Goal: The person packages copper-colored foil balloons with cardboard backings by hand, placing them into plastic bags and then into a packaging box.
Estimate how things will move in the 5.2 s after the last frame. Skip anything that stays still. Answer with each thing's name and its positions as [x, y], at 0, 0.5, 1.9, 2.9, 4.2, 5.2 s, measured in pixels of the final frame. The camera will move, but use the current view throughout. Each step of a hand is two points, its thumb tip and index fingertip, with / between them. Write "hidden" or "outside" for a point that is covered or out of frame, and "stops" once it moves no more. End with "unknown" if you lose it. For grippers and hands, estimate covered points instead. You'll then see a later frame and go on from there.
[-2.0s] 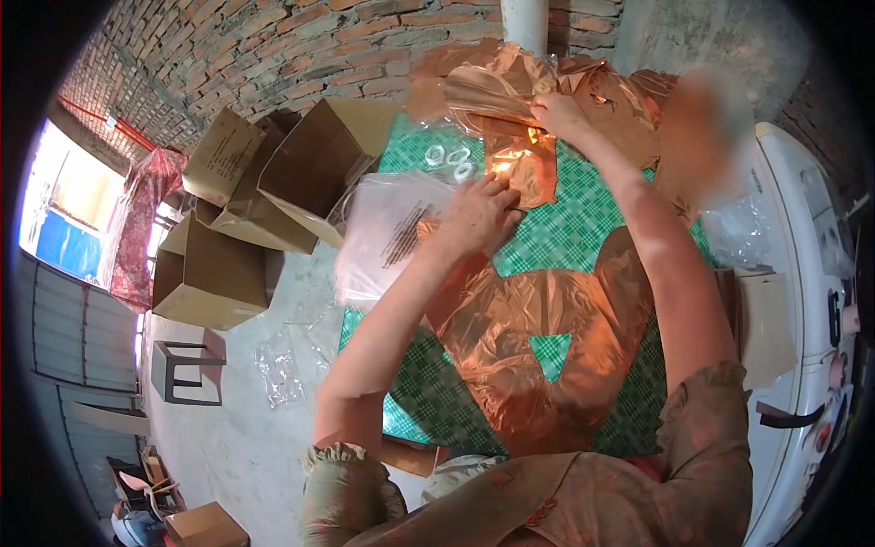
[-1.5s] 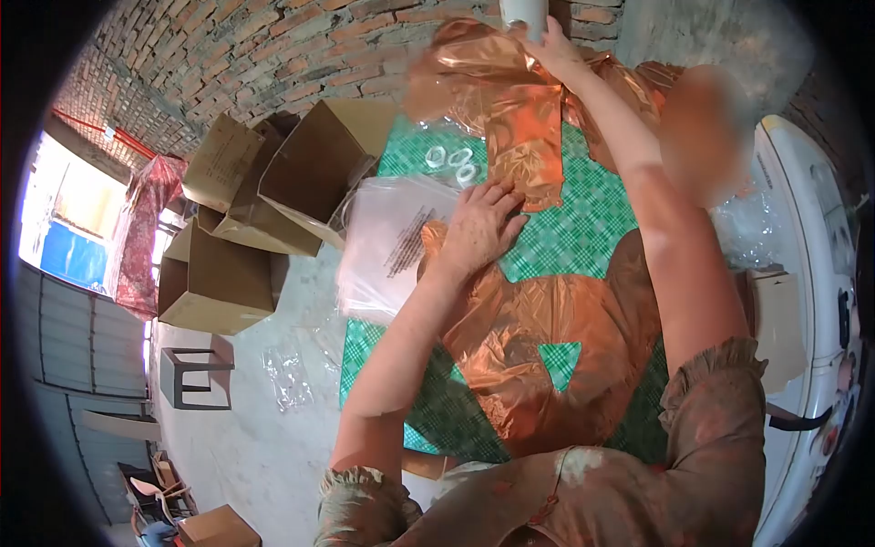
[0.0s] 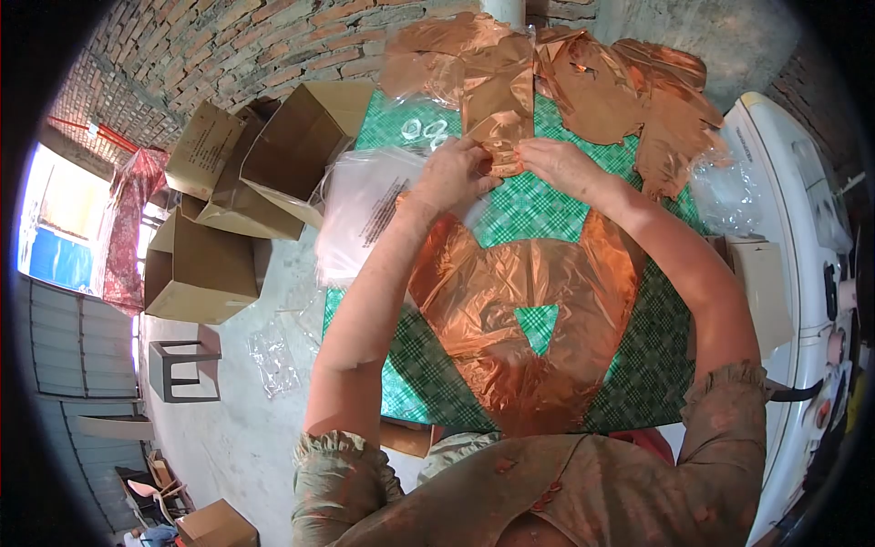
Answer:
copper foil letter balloon: [485, 85] [488, 86] [489, 86] [489, 82] [486, 79] [478, 54]
left hand: [497, 185]/[488, 157] [494, 166]/[483, 162] [485, 157]/[479, 151] [490, 154]/[476, 155] [486, 144]/[476, 150] [480, 83]/[470, 86]
right hand: [527, 169]/[526, 160] [523, 166]/[523, 157] [519, 162]/[521, 159] [512, 151]/[521, 154] [523, 144]/[515, 124] [501, 137]/[506, 135]

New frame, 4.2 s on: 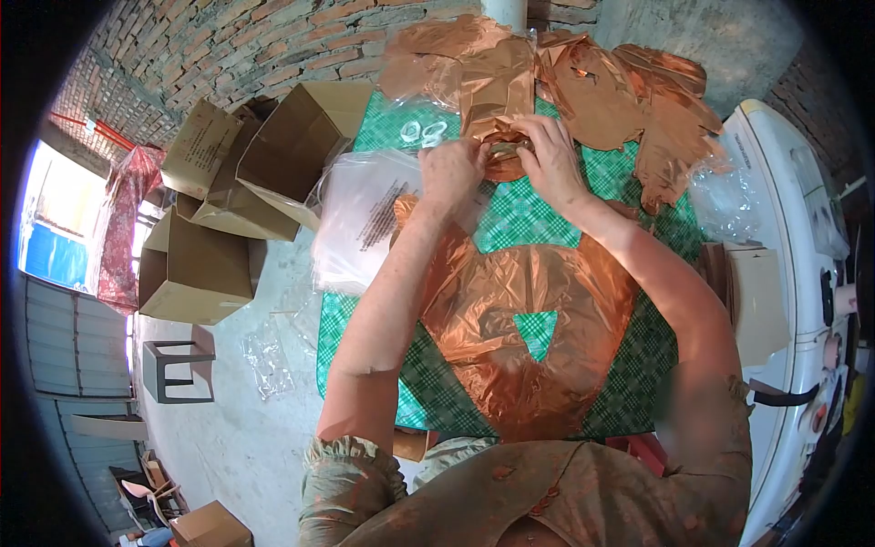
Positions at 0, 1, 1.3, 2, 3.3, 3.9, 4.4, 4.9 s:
copper foil letter balloon: [488, 82] [481, 57] [476, 43] outside [759, 501] [726, 386] [564, 301] [560, 366]
left hand: [486, 148]/[476, 154] [482, 87]/[472, 89] [486, 63]/[481, 65] unknown
right hand: [524, 149]/[517, 129] [501, 142]/[507, 140] [480, 130]/[488, 99] [472, 124]/[479, 91] unknown

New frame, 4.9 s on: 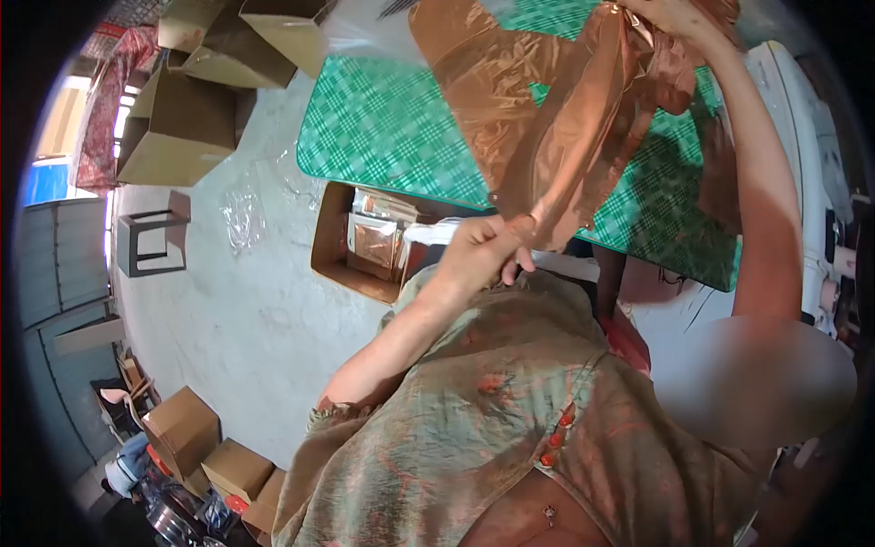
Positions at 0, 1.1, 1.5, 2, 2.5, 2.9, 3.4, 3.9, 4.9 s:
copper foil letter balloon: [588, 120] [563, 131] [562, 130] [568, 116] [574, 107] [570, 106] [578, 98] [578, 106] [599, 141]
left hand: [528, 222]/[529, 264] [509, 214]/[515, 247] [516, 225]/[518, 248] [503, 221]/[501, 248] [539, 206]/[542, 150] [537, 207]/[543, 150] [536, 203]/[540, 148] [523, 160]/[519, 105] [520, 193]/[532, 144]
right hand: outside [548, 13]/[548, 8] [544, 11]/[545, 5] [548, 11]/[542, 6] [539, 11]/[543, 8] [531, 7]/[536, 6] [564, 45]/[558, 20] [605, 141]/[629, 105] [579, 242]/[605, 183]

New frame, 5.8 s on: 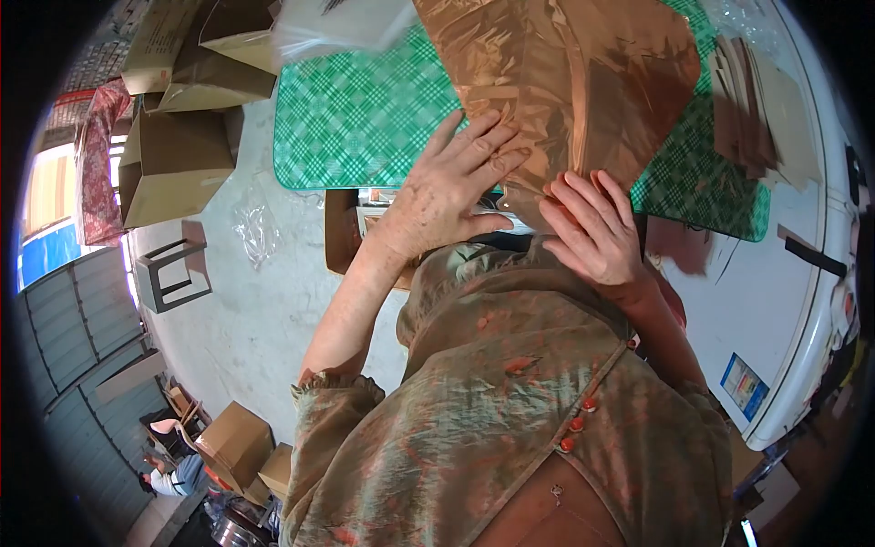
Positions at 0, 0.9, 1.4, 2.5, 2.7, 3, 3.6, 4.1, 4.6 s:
copper foil letter balloon: [585, 96] [585, 93] [587, 95] [577, 65] [575, 66] [576, 67] [584, 55] [585, 48] [581, 48]
left hand: [505, 224]/[525, 154] [506, 221]/[530, 156] [510, 210]/[528, 157] [496, 182]/[504, 136] [504, 194]/[490, 161] [510, 192]/[496, 167] [511, 192]/[499, 169] [510, 193]/[502, 172] [510, 192]/[499, 164]
right hand: [557, 239]/[547, 204] [573, 216]/[557, 191] [574, 214]/[557, 191] [561, 217]/[559, 160] [578, 205]/[583, 146] [580, 208]/[587, 155] [580, 191]/[582, 136] [573, 159]/[567, 105] unknown

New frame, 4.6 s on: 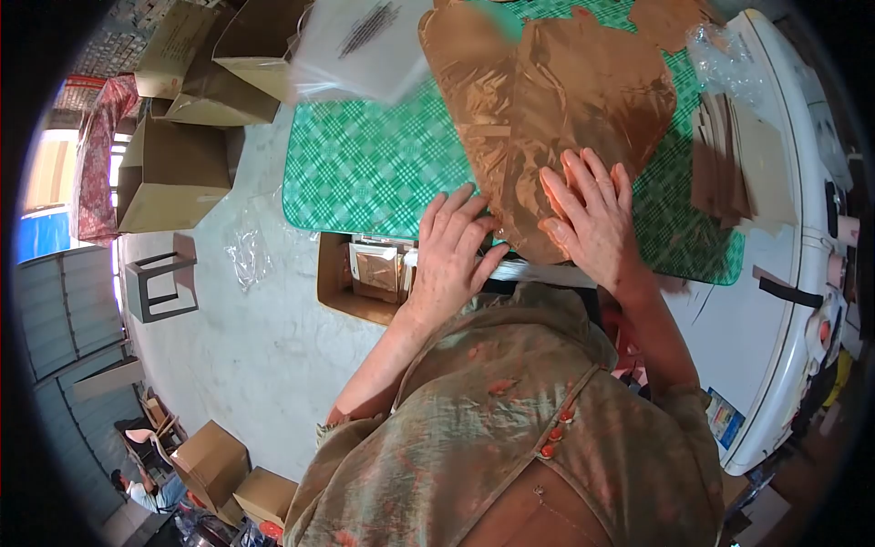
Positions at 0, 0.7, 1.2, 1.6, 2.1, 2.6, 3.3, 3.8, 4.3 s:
copper foil letter balloon: [670, 16] [670, 16] [670, 16] [674, 4] [660, 7] [668, 3] [664, 2] [644, 6] [641, 8]
left hand: [501, 248]/[493, 223] [549, 209]/[557, 156] [552, 209]/[557, 154] [542, 200]/[549, 150] [533, 140]/[536, 109] [614, 83]/[613, 62] outside outside outside

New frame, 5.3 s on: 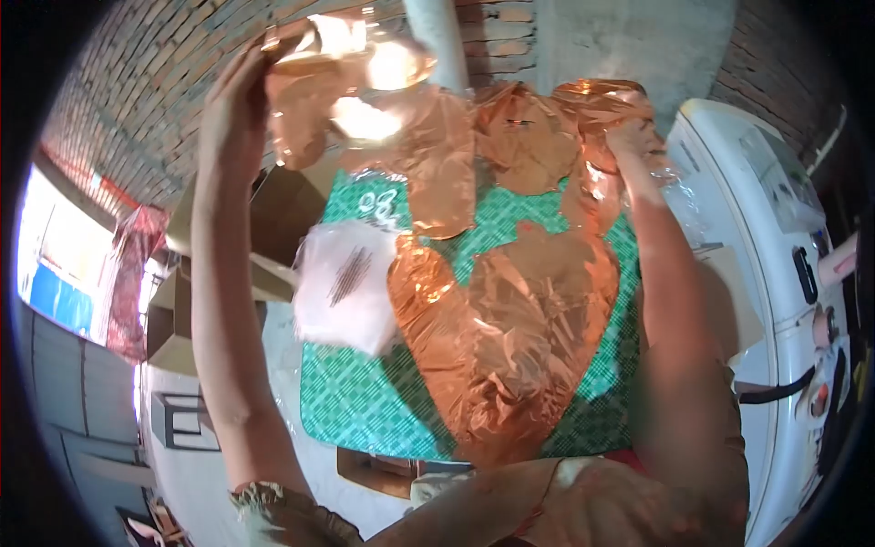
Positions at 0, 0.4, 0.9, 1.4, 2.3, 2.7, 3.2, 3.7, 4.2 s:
copper foil letter balloon: [342, 89] [390, 206] [375, 400] [426, 385] [520, 379] [517, 385] [513, 387] [512, 384] [519, 367]
left hand: [257, 55]/[275, 37] [336, 138]/[365, 139] [284, 328]/[276, 291] [334, 423]/[331, 405] [482, 471]/[482, 483] [469, 461]/[474, 482] [465, 463]/[466, 475] [458, 461]/[451, 453] [458, 459]/[450, 455]
right hand: [610, 128]/[640, 117] [533, 76]/[513, 79] [453, 383]/[451, 343] [574, 241]/[565, 242] [522, 243]/[528, 239] [521, 241]/[530, 238] [516, 248]/[534, 257] [517, 248]/[526, 251] [516, 243]/[526, 236]

